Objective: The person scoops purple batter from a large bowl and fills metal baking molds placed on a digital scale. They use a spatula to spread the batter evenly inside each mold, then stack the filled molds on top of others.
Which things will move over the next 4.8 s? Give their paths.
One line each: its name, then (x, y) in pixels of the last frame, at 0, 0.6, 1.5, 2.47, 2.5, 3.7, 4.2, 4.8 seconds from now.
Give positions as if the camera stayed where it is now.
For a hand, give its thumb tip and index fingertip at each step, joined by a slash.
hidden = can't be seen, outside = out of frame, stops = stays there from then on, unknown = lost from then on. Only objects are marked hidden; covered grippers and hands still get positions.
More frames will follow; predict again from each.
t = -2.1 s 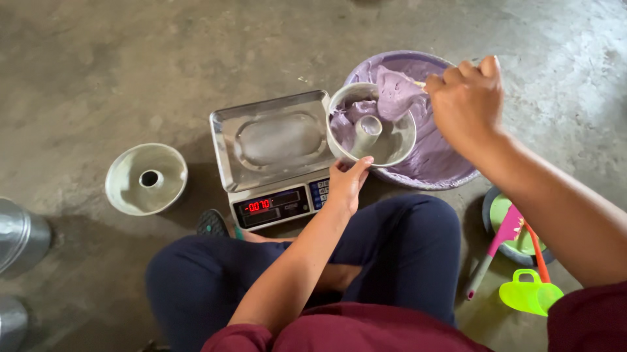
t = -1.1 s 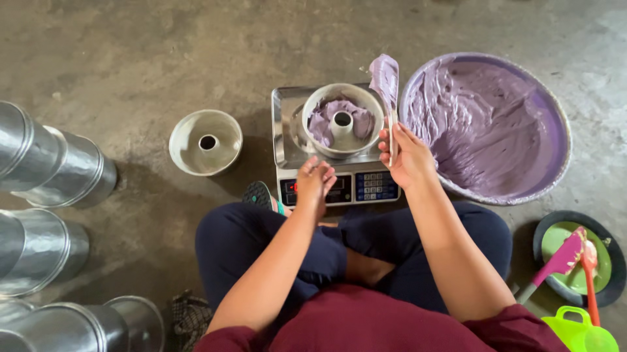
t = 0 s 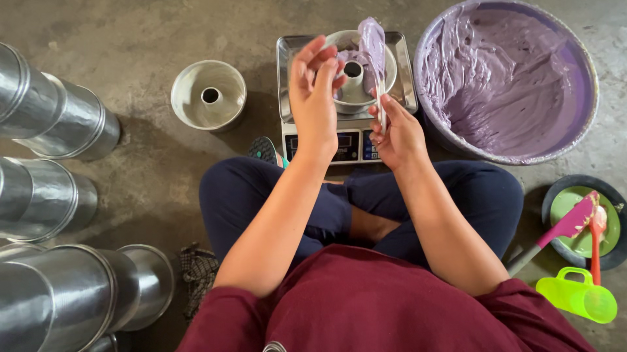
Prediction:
white batter-coated spatula: (377, 70) (411, 65) (359, 62) (493, 66) (500, 67) (373, 51) (394, 48) (444, 116)
left hand: (328, 65)/(321, 45) (353, 68)/(350, 47) (300, 82)/(292, 65) (476, 111)/(474, 84) (476, 116)/(474, 88) (301, 88)/(295, 76) (313, 97)/(304, 86) (402, 109)/(400, 100)
right hand: (386, 96)/(372, 94) (415, 91)/(403, 85) (364, 87)/(354, 84) (487, 98)/(481, 92) (492, 102)/(486, 97) (390, 59)/(394, 44) (415, 62)/(424, 47) (457, 118)/(454, 117)

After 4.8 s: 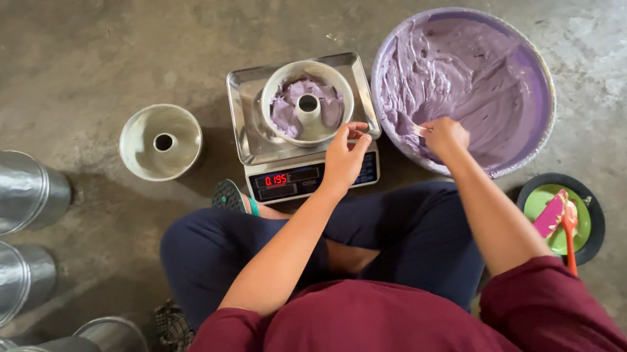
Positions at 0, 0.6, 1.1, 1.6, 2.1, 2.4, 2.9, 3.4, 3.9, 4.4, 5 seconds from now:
white batter-coated spatula: (415, 129) (329, 111) (312, 84) (334, 92) (363, 87) (427, 109) (407, 104) (319, 116) (326, 74) (322, 117) (422, 97)
left hand: (369, 137)/(366, 128) (275, 131)/(272, 122) (254, 139)/(251, 131) (258, 134)/(256, 125) (309, 128)/(309, 119) (363, 129)/(362, 122) (349, 133)/(349, 125) (269, 137)/(267, 129) (263, 131)/(263, 122) (265, 131)/(264, 123) (329, 126)/(329, 119)
right hand: (429, 131)/(426, 129) (354, 134)/(353, 116) (328, 110)/(316, 107) (349, 114)/(343, 108) (377, 108)/(372, 107) (438, 117)/(440, 112) (415, 116)/(411, 113) (334, 132)/(337, 122) (345, 97)/(334, 98) (338, 132)/(336, 122) (432, 111)/(428, 100)

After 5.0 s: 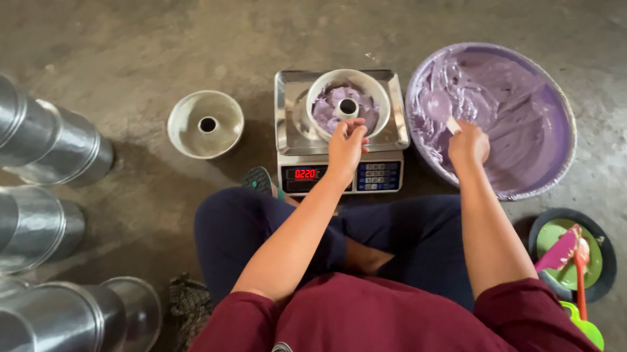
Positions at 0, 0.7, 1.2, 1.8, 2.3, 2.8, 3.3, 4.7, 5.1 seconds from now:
metal ring cake mold: (348, 107) (348, 107) (348, 107) (348, 107) (348, 107) (348, 107) (348, 107) (345, 116) (335, 112)
white batter-coated spatula: (448, 117) (421, 100) (347, 120) (358, 99) (364, 106) (361, 108) (360, 110) (329, 92) (309, 98)
left hand: (362, 129)/(363, 123) (333, 129)/(332, 124) (306, 129)/(305, 122) (299, 124)/(299, 118) (302, 126)/(301, 119) (303, 124)/(302, 119) (311, 130)/(308, 122) (317, 126)/(314, 120) (306, 116)/(302, 114)
right hand: (456, 131)/(453, 120) (431, 126)/(429, 118) (359, 132)/(361, 125) (369, 118)/(366, 108) (374, 121)/(371, 117) (370, 128)/(371, 118) (378, 117)/(372, 105) (336, 80)/(336, 76) (325, 99)/(321, 88)

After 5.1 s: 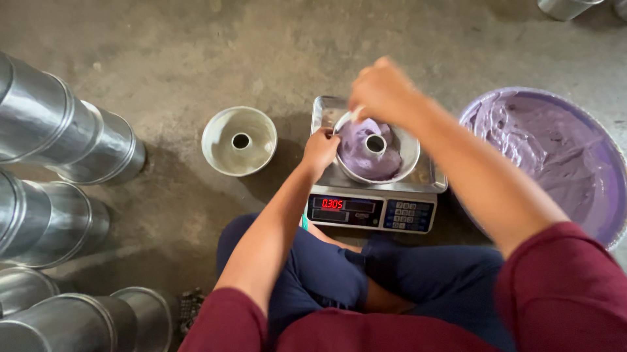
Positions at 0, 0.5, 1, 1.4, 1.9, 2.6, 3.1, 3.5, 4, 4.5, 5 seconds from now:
metal ring cake mold: (376, 145) (364, 145) (370, 143) (369, 137) (374, 144) (336, 38) outside outside outside outside hidden
metal ring cake mold: (240, 142) (240, 142) (240, 142) (240, 142) (240, 142) (240, 142) (240, 142) (240, 142) (240, 142) (256, 131) (439, 142)
white batter-coated spatula: (345, 121) (364, 108) (374, 109) (388, 114) (397, 131) (390, 10) outside (441, 2) (319, 93) (303, 104) (551, 116)
left hand: (337, 137)/(333, 133) (327, 143)/(312, 138) (332, 144)/(318, 137) (341, 157)/(341, 160) (349, 161)/(349, 164) (295, 66)/(290, 64) (442, 75)/(440, 65) (432, 92)/(438, 83) (235, 142)/(224, 144) (247, 134)/(245, 136) (392, 144)/(381, 143)
right hand: (362, 124)/(359, 112) (377, 108)/(379, 100) (393, 111)/(395, 110) (413, 118)/(412, 115) (416, 145)/(413, 136) (401, 42)/(390, 40) (458, 15)/(446, 10) (443, 35)/(430, 31) (339, 125)/(326, 123) (323, 136)/(312, 138) (529, 148)/(529, 139)

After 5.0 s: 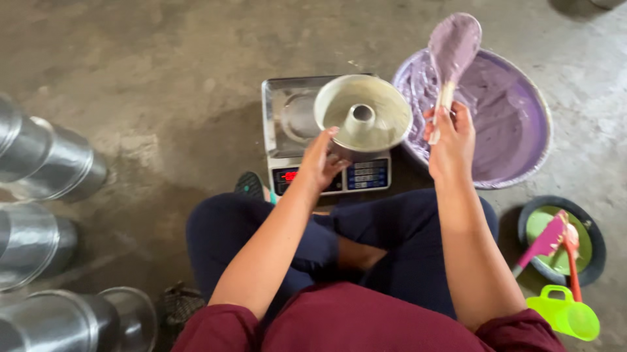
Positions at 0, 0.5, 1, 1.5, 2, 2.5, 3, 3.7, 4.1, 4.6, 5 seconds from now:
metal ring cake mold: (362, 117) (358, 101) (369, 86) (364, 85) (367, 95) (442, 119) (445, 124) (379, 92) (362, 88) (432, 111) (438, 111)
white batter-coated spatula: (450, 76) (476, 124) (440, 126) (435, 151) (446, 106) (469, 79) (456, 100) (466, 145) (421, 151) (464, 75) (458, 93)
left hand: (333, 130)/(327, 133) (317, 129)/(321, 128) (327, 123)/(330, 122) (324, 122)/(329, 123) (329, 126)/(327, 123) (404, 129)/(397, 133) (418, 144)/(385, 131) (331, 127)/(340, 130) (326, 129)/(326, 127) (403, 141)/(396, 142) (409, 146)/(383, 137)
right hand: (440, 108)/(440, 100) (486, 139)/(484, 138) (459, 136)/(454, 132) (456, 145)/(453, 147) (447, 126)/(448, 120) (516, 76)/(504, 77) (488, 99)/(475, 95) (490, 150)/(482, 152) (432, 153)/(429, 155) (499, 82)/(495, 79) (491, 92)/(480, 86)

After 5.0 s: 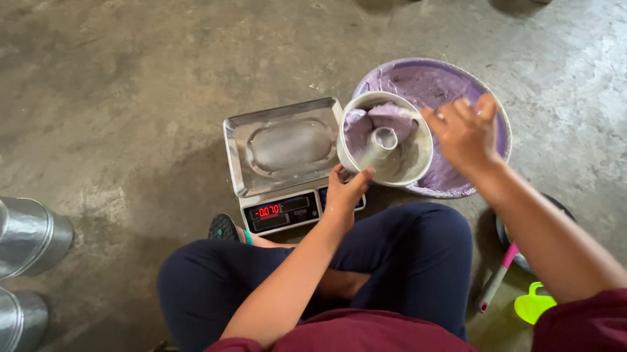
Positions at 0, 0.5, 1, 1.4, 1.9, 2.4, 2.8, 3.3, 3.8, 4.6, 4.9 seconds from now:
metal ring cake mold: (385, 140) (340, 136) (317, 122) (341, 128) (341, 129) (291, 146) (284, 147) (284, 147) (284, 147) (280, 148) (282, 141)
white batter-coated spatula: (406, 116) (421, 173) (397, 181) (426, 102) (375, 80) (326, 109) (433, 74) (417, 164) (409, 173) (286, 154) (276, 136)
left hand: (369, 170)/(346, 162) (320, 170)/(323, 172) (301, 164)/(297, 158) (323, 165)/(320, 162) (339, 161)/(331, 158) (294, 164)/(297, 165) (274, 195)/(266, 188) (358, 195)/(358, 187) (355, 194)/(354, 186) (277, 172)/(267, 164) (278, 169)/(269, 159)
right hand: (435, 114)/(425, 109) (435, 164)/(433, 163) (409, 181)/(413, 182) (444, 126)/(441, 122) (400, 84)/(400, 86) (335, 123)/(332, 124) (433, 107)/(433, 91) (431, 162)/(434, 161) (423, 171)/(425, 167) (288, 140)/(292, 143) (287, 138)/(275, 129)

